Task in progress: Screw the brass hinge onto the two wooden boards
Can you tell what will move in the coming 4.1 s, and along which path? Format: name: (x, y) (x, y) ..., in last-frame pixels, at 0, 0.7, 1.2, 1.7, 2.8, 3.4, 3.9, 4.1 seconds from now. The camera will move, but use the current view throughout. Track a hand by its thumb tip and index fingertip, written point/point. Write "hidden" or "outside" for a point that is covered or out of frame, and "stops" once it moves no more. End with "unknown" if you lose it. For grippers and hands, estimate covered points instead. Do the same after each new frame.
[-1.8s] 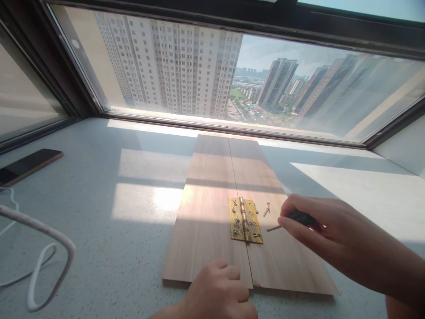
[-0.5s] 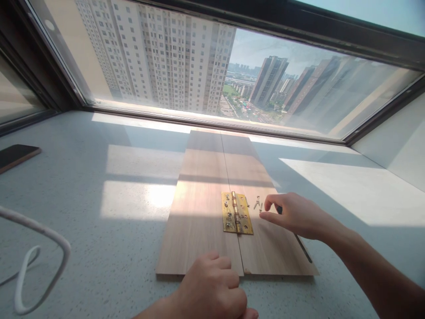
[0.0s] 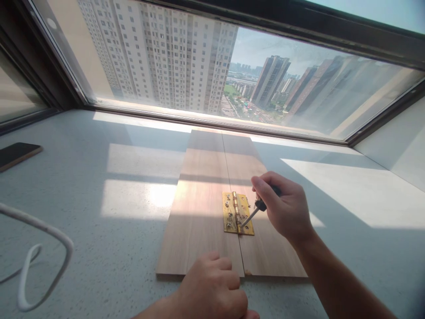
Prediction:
black-handled screwdriver: (259, 206) (241, 183) (239, 183) (235, 186) (237, 186) (235, 186) stops
left hand: (260, 313)/(228, 305) (259, 315)/(227, 304) (263, 311)/(227, 302) (255, 297)/(226, 301) (261, 308)/(226, 300) (258, 300)/(226, 302) (261, 304)/(226, 300) (256, 294)/(226, 298)
right hand: (254, 178)/(258, 197) (238, 166)/(246, 182) (233, 169)/(245, 183) (227, 178)/(237, 188) (234, 188)/(250, 194) (231, 175)/(232, 184) (236, 175)/(237, 176) (237, 169)/(238, 168)

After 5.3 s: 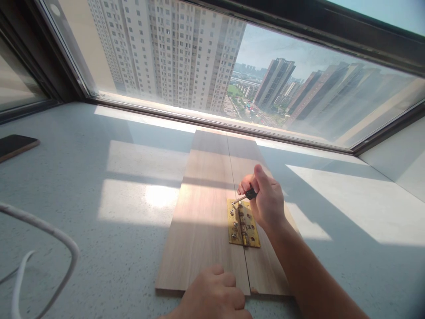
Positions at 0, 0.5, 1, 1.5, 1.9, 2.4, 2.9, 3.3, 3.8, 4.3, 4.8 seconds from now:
left hand: (259, 308)/outside (262, 313)/outside (261, 312)/outside (257, 310)/outside (257, 301)/(227, 312) (261, 304)/(227, 310) (257, 303)/(225, 314) (257, 307)/(228, 318) stops
right hand: (255, 165)/(259, 192) (243, 171)/(252, 193) (236, 174)/(251, 197) (250, 168)/(249, 191) (251, 168)/(249, 188) (239, 177)/(250, 197) (236, 177)/(252, 198) (244, 174)/(247, 196) (239, 174)/(237, 191) (246, 175)/(245, 194) (238, 169)/(245, 189)

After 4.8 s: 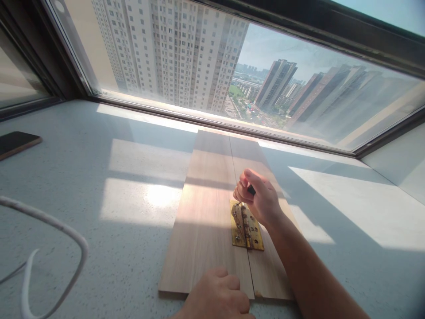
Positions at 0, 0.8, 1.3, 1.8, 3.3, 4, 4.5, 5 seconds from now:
right hand: (243, 170)/(249, 190) (242, 195)/(264, 205) (246, 193)/(256, 199) (246, 197)/(249, 200) (251, 194)/(255, 198) (246, 196)/(253, 196) (252, 196)/(256, 198) (256, 202)/(252, 198)

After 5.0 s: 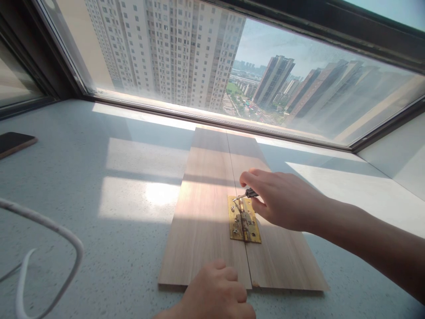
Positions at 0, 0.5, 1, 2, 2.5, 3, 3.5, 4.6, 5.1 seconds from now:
black-handled screwdriver: (249, 193) (250, 189) (267, 206) (280, 201) (244, 191) (244, 195) (248, 195) (242, 194) (244, 192)
small metal screw: (234, 201) (234, 201) (234, 202) (262, 203) hidden hidden hidden hidden hidden
left hand: (258, 304)/(233, 315) (260, 308)/(233, 316) (259, 305)/(234, 316) outside/(232, 315) (264, 313)/(233, 314) (258, 307)/(233, 315) outside/(233, 314) outside/(234, 314) outside/(233, 315)
right hand: (253, 196)/(249, 193) (253, 193)/(253, 193) (242, 193)/(266, 201) (262, 195)/(269, 196) (238, 180)/(252, 192) (237, 180)/(254, 193) (243, 194)/(263, 202) (240, 171)/(232, 177) (242, 176)/(244, 183)

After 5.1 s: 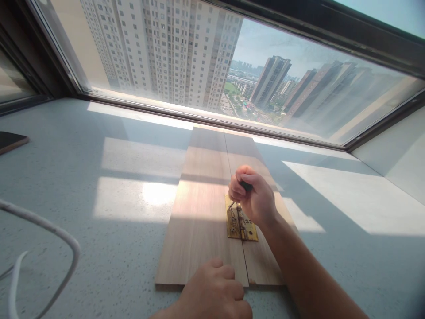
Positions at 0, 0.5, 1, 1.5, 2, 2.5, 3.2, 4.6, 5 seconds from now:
left hand: outside/(231, 313) (261, 317)/(231, 312) (263, 315)/(232, 311) (262, 316)/(233, 312) (262, 318)/(233, 315) outside/(231, 315) (258, 305)/(231, 312) outside/(231, 313) outside/(231, 314)
right hand: (239, 175)/(241, 181) (238, 172)/(247, 194) (240, 177)/(235, 182) (235, 187)/(237, 187) (240, 184)/(239, 188) (239, 179)/(246, 195) (235, 189)/(254, 196) (234, 189)/(263, 197) (237, 191)/(259, 200)

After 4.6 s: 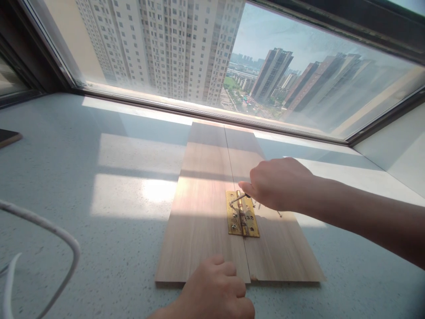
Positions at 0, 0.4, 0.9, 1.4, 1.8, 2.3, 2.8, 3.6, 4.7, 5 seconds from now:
black-handled screwdriver: (247, 193) (245, 190) (239, 190) (242, 191) (245, 191) (241, 191) (243, 194) (242, 192) (240, 191) (246, 190)
left hand: (266, 318)/(232, 310) outside/(233, 311) outside/(234, 312) (265, 317)/(233, 311) (264, 313)/(232, 309) outside/(232, 313) outside/(233, 313) outside/(231, 310) outside/(234, 311) outside/(234, 313)
right hand: (236, 185)/(266, 193) (238, 187)/(261, 196) (228, 195)/(244, 193) (231, 177)/(258, 190) (238, 196)/(260, 197) (228, 179)/(259, 193) (237, 202)/(254, 196) (235, 196)/(256, 194) (237, 169)/(240, 186) (243, 172)/(253, 189)

